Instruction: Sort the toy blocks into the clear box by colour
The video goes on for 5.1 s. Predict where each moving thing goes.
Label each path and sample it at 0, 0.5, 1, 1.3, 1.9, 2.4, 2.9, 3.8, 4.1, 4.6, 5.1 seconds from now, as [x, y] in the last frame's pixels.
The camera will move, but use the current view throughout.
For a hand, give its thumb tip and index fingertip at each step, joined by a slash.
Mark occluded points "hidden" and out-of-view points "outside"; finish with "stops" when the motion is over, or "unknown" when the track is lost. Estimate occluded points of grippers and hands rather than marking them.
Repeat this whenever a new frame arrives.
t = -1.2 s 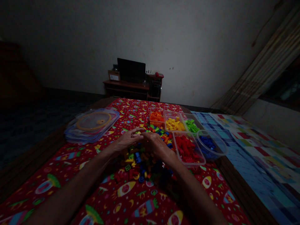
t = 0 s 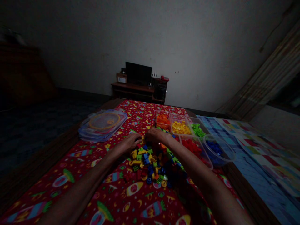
pile of mixed toy blocks: [154, 162] [154, 162] [154, 162] [154, 162] [154, 162] [154, 162] [154, 162] [154, 162] [154, 162] [155, 154] [153, 156]
small bunch of yellow blocks: hidden hidden [148, 135] [151, 134] [153, 137] [176, 125] hidden hidden hidden hidden hidden
left hand: [141, 140]/[142, 140] [143, 141]/[146, 138] [146, 133]/[145, 137] [150, 136]/[149, 137] [151, 133]/[149, 138] [136, 130]/[137, 132] [136, 129]/[138, 128] [135, 129]/[137, 128] [140, 129]/[142, 127] unknown
right hand: [146, 140]/[146, 140] [151, 137]/[151, 135] [155, 135]/[150, 132] [154, 132]/[149, 131] [155, 139]/[151, 134] [178, 122]/[174, 117] unknown

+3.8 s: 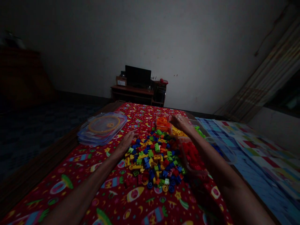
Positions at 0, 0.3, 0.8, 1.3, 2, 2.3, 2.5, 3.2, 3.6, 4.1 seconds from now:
pile of mixed toy blocks: [154, 161] [154, 161] [161, 157] [160, 160] stops
small green block: hidden hidden hidden hidden hidden hidden hidden [173, 134] [195, 124] [198, 129]
right hand: [171, 122]/[172, 121] [177, 123]/[178, 119] [173, 131]/[171, 132] [165, 138]/[164, 133] [164, 137]/[162, 137] [163, 139]/[163, 137] [166, 140]/[168, 139] [172, 135]/[169, 132] [193, 125]/[193, 124] [198, 123]/[194, 121]

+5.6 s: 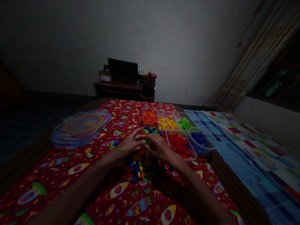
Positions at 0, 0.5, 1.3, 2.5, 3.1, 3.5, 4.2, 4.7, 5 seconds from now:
green toy block: [147, 142] [181, 113] hidden hidden hidden hidden hidden hidden hidden
long green block: hidden [162, 152] hidden [149, 142] [146, 137] [159, 127] [181, 120] hidden hidden
left hand: [147, 141]/[145, 129] [142, 135]/[142, 129] [153, 165]/[154, 161] [144, 141]/[146, 141] [149, 142]/[147, 137] [140, 141]/[144, 134] [139, 137]/[143, 136] [141, 139]/[144, 138] [141, 139]/[144, 138]
right hand: [144, 147]/[138, 140] [179, 113]/[179, 113] [160, 145]/[159, 146] [155, 139]/[151, 139] [148, 143]/[147, 145] [159, 133]/[159, 131] [166, 141]/[166, 144] [162, 160]/[158, 158] [162, 148]/[157, 143]

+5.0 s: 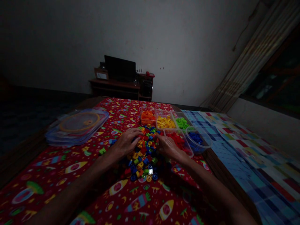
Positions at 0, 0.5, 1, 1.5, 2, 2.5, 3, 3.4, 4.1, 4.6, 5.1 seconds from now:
small bunch of red blocks: hidden hidden hidden hidden hidden [145, 139] [147, 134] [141, 136] [143, 135] [172, 134] hidden
left hand: [140, 137]/[143, 136] [141, 139]/[145, 138] [134, 132]/[137, 132] [128, 130]/[130, 129] [127, 133]/[128, 133] [134, 139]/[137, 134] [133, 134]/[136, 131] [140, 138]/[143, 130] [143, 136]/[142, 131] [136, 131]/[137, 125] [135, 141]/[139, 137]
right hand: [161, 146]/[155, 141] [160, 152]/[152, 147] [178, 121]/[174, 117] [183, 115]/[180, 113] [134, 141]/[134, 132] [146, 143]/[140, 137] [147, 136]/[145, 131] [146, 140]/[143, 135] [145, 139]/[145, 140] [171, 129]/[170, 129] [148, 147]/[143, 143]

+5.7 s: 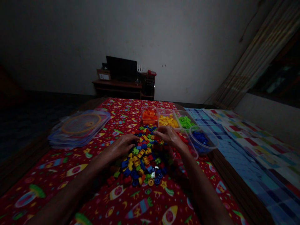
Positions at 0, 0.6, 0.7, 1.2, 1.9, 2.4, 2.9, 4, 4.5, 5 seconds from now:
orange toy block: [154, 133] [152, 112] hidden hidden hidden hidden hidden hidden hidden hidden
small bunch of blue blocks: hidden hidden hidden [135, 140] [136, 144] [137, 136] [133, 148] hidden hidden hidden
left hand: [135, 144]/[140, 141] [130, 136]/[133, 135] [129, 137]/[131, 135] [133, 144]/[135, 142] [129, 139]/[131, 136] [133, 139]/[135, 141] [127, 150]/[132, 145] unknown
right hand: [154, 132]/[156, 137] [152, 111]/[152, 110] [149, 120]/[148, 120] [136, 144]/[130, 140] [140, 148]/[136, 146] [138, 141]/[133, 138] [138, 156]/[134, 152] [162, 133]/[157, 132] [158, 137]/[155, 131] [148, 128]/[147, 128]

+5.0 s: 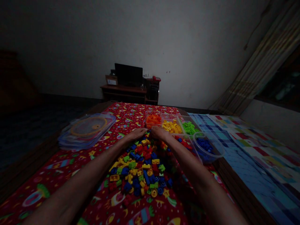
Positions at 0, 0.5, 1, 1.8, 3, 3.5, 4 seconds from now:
blue toy block: [180, 140] [180, 140] [180, 140] [180, 140] hidden [201, 134] hidden
left hand: [148, 131]/[149, 133] [143, 141]/[151, 137] [136, 143]/[140, 140] [135, 144]/[136, 141] [139, 145]/[141, 141] stops
right hand: [152, 132]/[151, 132] [157, 143]/[147, 142] [152, 146]/[146, 142] [178, 128]/[180, 138] unknown

